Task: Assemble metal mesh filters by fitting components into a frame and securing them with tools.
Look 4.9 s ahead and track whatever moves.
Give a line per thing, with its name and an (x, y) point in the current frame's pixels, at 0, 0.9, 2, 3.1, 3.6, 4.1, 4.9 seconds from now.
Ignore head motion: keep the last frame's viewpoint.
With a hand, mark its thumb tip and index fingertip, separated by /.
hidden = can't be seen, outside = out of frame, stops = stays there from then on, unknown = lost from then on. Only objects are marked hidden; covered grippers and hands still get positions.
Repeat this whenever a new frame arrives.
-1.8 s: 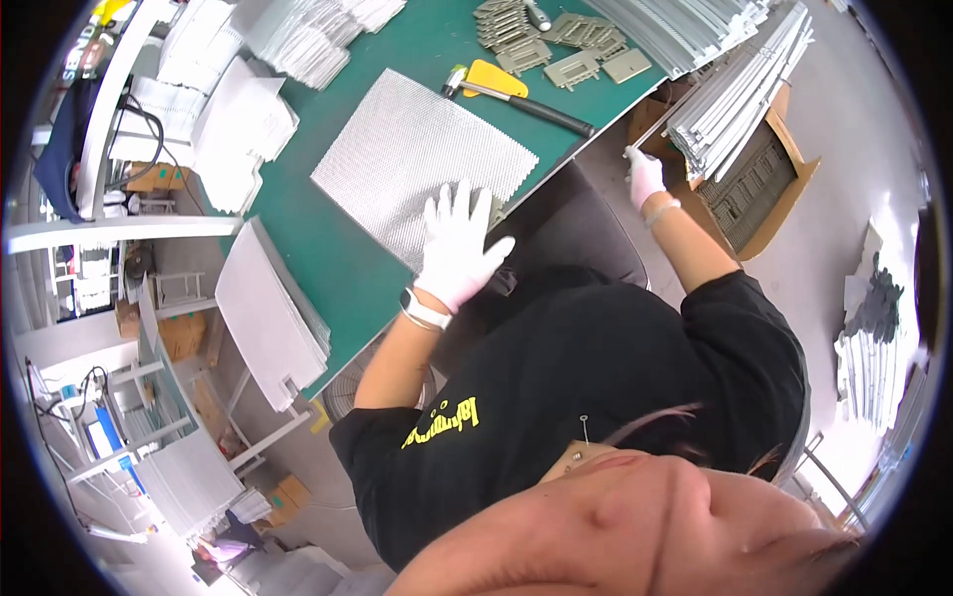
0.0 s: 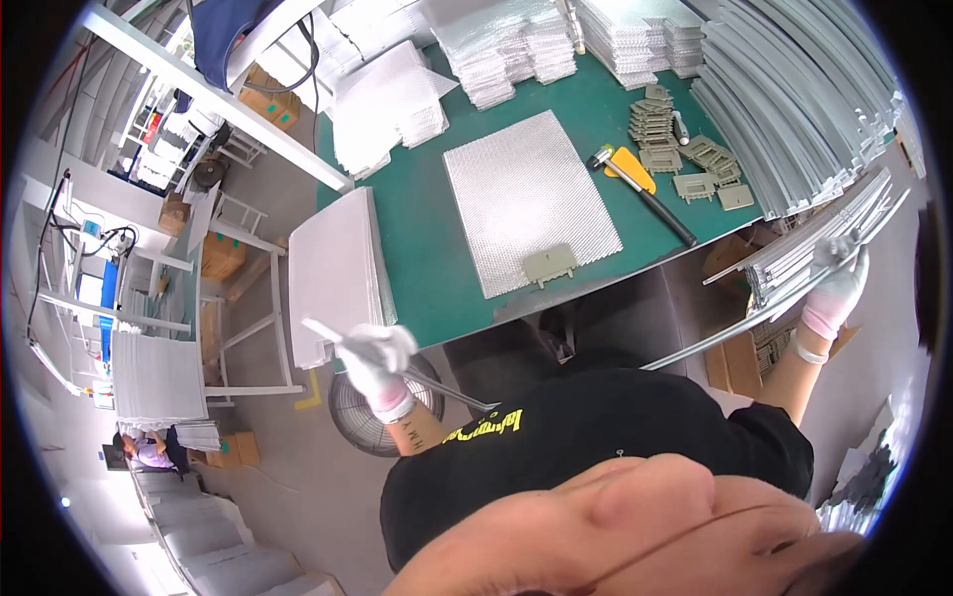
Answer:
silver metal mesh sheet: (529, 201) (529, 201) (529, 201) (529, 201) (529, 201) (493, 186) (433, 149)
grey-green plastic latch: (549, 264) (549, 264) (549, 264) (549, 264) (549, 264) (522, 228) (536, 251)
bendable aluminium frame strip: (730, 332) (606, 219) (594, 237) (592, 232) (607, 253) (623, 280) (619, 290)
left hand: (336, 350)/(387, 335) (581, 285)/(598, 278) (562, 207)/(569, 198) (555, 195)/(569, 192) (564, 240)/(566, 226) (452, 270)/(451, 241) (407, 360)/(404, 348)
right hand: (853, 243)/(848, 236) (606, 243)/(599, 233) (609, 270)/(601, 242) (602, 255)/(593, 230) (554, 197)/(557, 201) (573, 203)/(582, 207) (618, 201)/(604, 172)

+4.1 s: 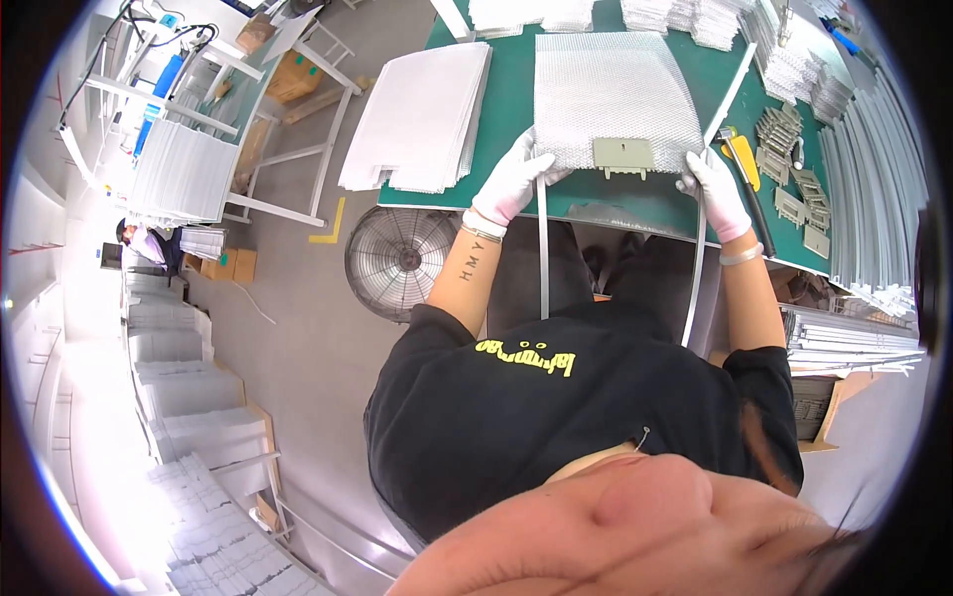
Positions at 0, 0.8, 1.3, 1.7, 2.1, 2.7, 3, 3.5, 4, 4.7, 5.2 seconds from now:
silver metal mesh sheet: (615, 101) (587, 33) outside outside outside (625, 69) (625, 100) (628, 219) (620, 290) (620, 297) (636, 151)
grey-green plastic latch: (622, 153) (627, 178) (646, 31) (644, 50) (626, 118) (609, 154) (610, 159) (598, 123) (613, 171) hidden hidden
bendable aluminium frame strip: (700, 246) (716, 239) (715, 148) (714, 137) (705, 144) (733, 111) (733, 106) (692, 125) (717, 218) (723, 231) (795, 75)
left hand: (553, 148)/(560, 124) (482, 200)/(484, 189) (524, 37)/(510, 40) (542, 63)/(533, 63) (548, 112)/(548, 86) (545, 112)/(540, 104) (542, 120)/(536, 101) (495, 178)/(544, 165) (554, 209)/(580, 188) (640, 199)/(653, 188) (529, 109)/(512, 98)
right hand: (688, 153)/(693, 162) (740, 168)/(739, 136) (752, 59)/(766, 95) (745, 73)/(751, 91) (725, 105)/(724, 92) (702, 126)/(703, 110) (703, 128)/(706, 104) (768, 170)/(767, 192) (750, 332)/(772, 305) (741, 325)/(752, 300) (760, 97)/(750, 128)

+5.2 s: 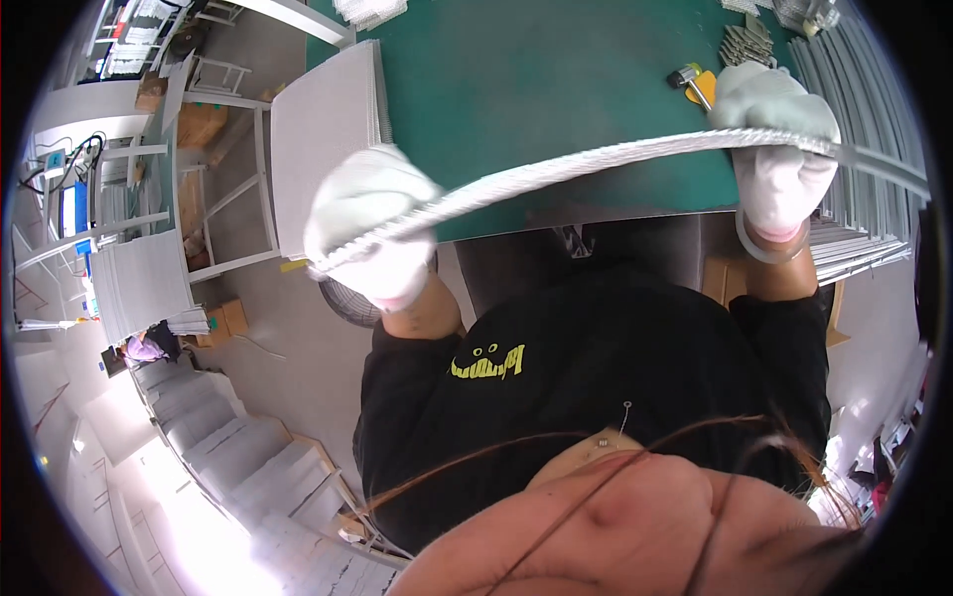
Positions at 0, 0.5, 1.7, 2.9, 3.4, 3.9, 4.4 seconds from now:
silver metal mesh sheet: (596, 158) (603, 277) (609, 264) (564, 82) (548, 88) (537, 93) (512, 91)
grey-green plastic latch: hidden (567, 157) (575, 156) (572, 160) (568, 160) (536, 170) hidden
bendable aluminium frame strip: (856, 158) (704, 201) (715, 179) (712, 82) (698, 84) (667, 71) (622, 83)
yellow plastic scraper: (703, 88) (703, 88) (703, 88) (703, 88) (709, 99) (587, 173) (502, 159)
left hand: (446, 246)/(419, 210) (517, 283)/(552, 249) (500, 249)/(528, 218) (356, 112)/(337, 89) (369, 77)/(361, 69) (379, 19)/(374, 11) outside/(390, 37)
right hand: (788, 150)/(752, 141) (762, 325)/(757, 299) (767, 272)/(765, 259) (773, 71)/(760, 52) (712, 116)/(727, 103) (619, 182)/(614, 163) (532, 167)/(527, 161)

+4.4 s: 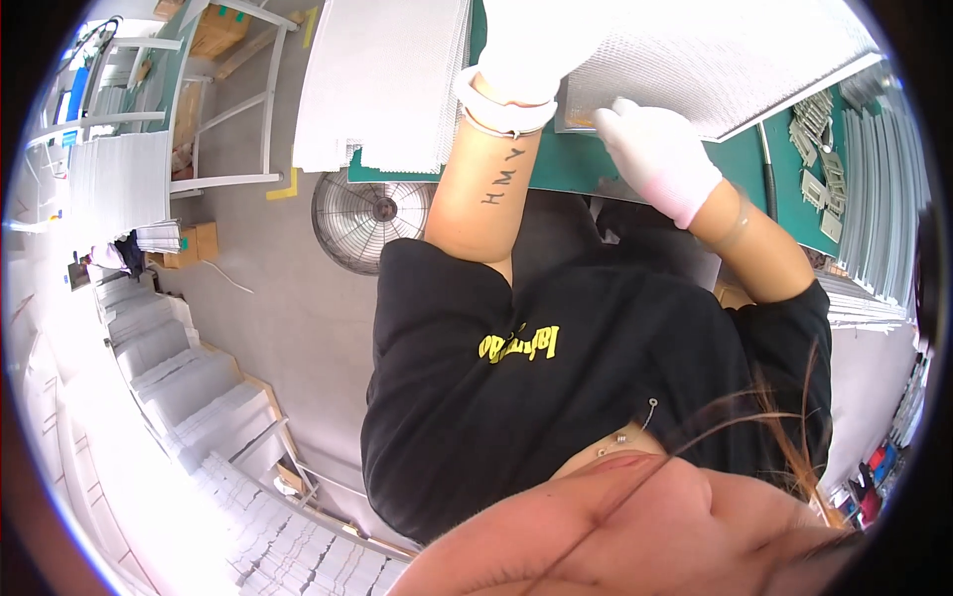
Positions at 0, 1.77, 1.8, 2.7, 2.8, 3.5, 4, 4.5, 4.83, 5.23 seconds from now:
silver metal mesh sheet: (692, 52) (707, 64) (711, 66) (710, 57) (711, 52) (688, 59) (694, 92) stops
grey-green plastic latch: hidden (666, 123) (670, 126) (655, 119) (652, 116) (642, 113) (666, 126) (671, 125) (666, 124) (660, 123)
bendable aluminium frame strip: (797, 95) (796, 115) (799, 118) (785, 111) (780, 110) (784, 102) (786, 124) (770, 124) (776, 129) (767, 124)
yellow plastic scraper: (584, 119) hidden hidden (586, 131) (591, 131) (635, 181) (605, 143) (563, 134) (578, 135) (588, 148)
right hand: (615, 136)/(611, 130) (582, 144)/(581, 140) (588, 144)/(585, 138) (590, 138)/(589, 126) (592, 136)/(590, 124) (659, 180)/(649, 155) (623, 156)/(625, 144) (590, 142)/(578, 130) (596, 147)/(587, 133) (600, 172)/(595, 160)

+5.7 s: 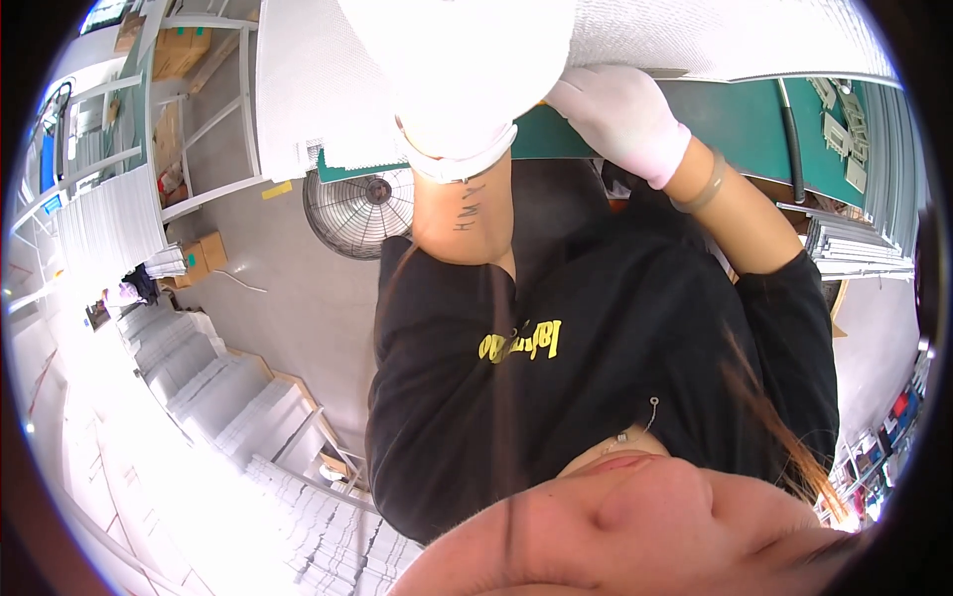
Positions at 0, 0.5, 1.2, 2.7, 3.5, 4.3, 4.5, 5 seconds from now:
silver metal mesh sheet: (700, 33) (692, 28) (740, 234) (696, 198) (782, 102) (798, 63) outside outside
grey-green plastic latch: (664, 72) (652, 71) (716, 105) (664, 55) (732, 13) (722, 39) (719, 45) (711, 61)
bendable aluminium frame strip: (807, 74) (808, 72) (868, 213) (803, 136) (864, 79) hidden hidden (868, 86)
yellow plastic scraper: (580, 115) (587, 126) (802, 140) (818, 117) stops
left hand: outside (316, 21)/outside (554, 282)/(542, 245) (562, 107)/(580, 73) (761, 205)/(661, 130) unknown
right hand: (571, 109)/(558, 99) (608, 138)/(597, 118) (813, 143)/(812, 128) (839, 306)/(834, 262) (897, 186)/(868, 140) unknown

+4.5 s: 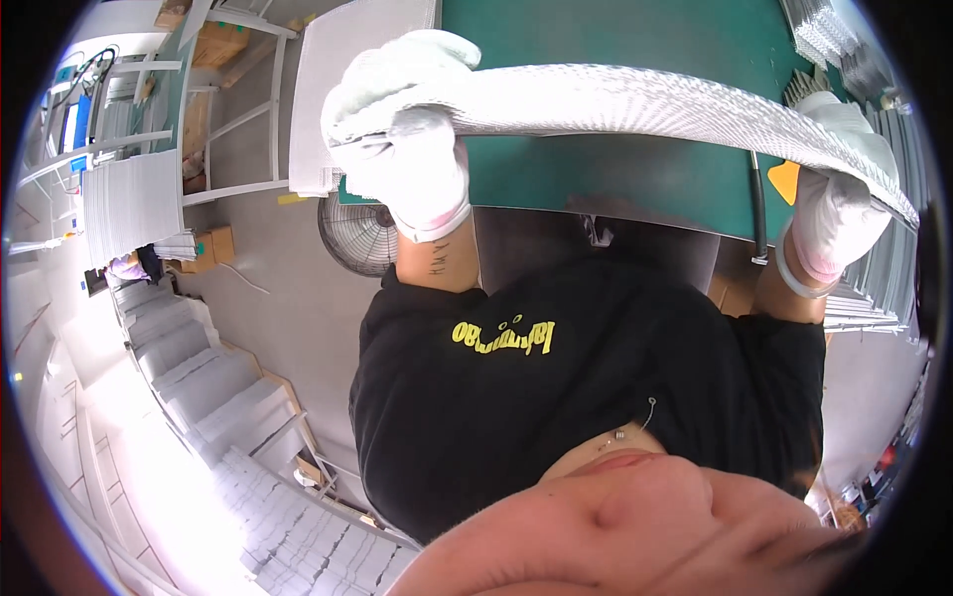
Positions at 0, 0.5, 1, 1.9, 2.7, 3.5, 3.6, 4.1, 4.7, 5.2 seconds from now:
silver metal mesh sheet: (640, 101) (679, 84) (696, 102) (690, 103) (662, 86) (664, 105) (665, 122) (650, 109) (670, 137) (671, 276)
grey-green plastic latch: (643, 137) (637, 149) (659, 170) (647, 182) (637, 174) (629, 196) (625, 216) (626, 181) (642, 186) (654, 165)
bendable aluminium frame strip: (898, 209) (791, 155) (811, 172) (805, 187) (800, 174) (802, 201) (808, 228) (776, 196) (776, 205) (779, 254)
left hand: (422, 122)/(420, 72) (517, 45)/(495, 8) (535, 32)/(539, 12) (566, 12)/outside outside outside outside (520, 22)/outside (512, 28)/outside (510, 366)/(561, 331)

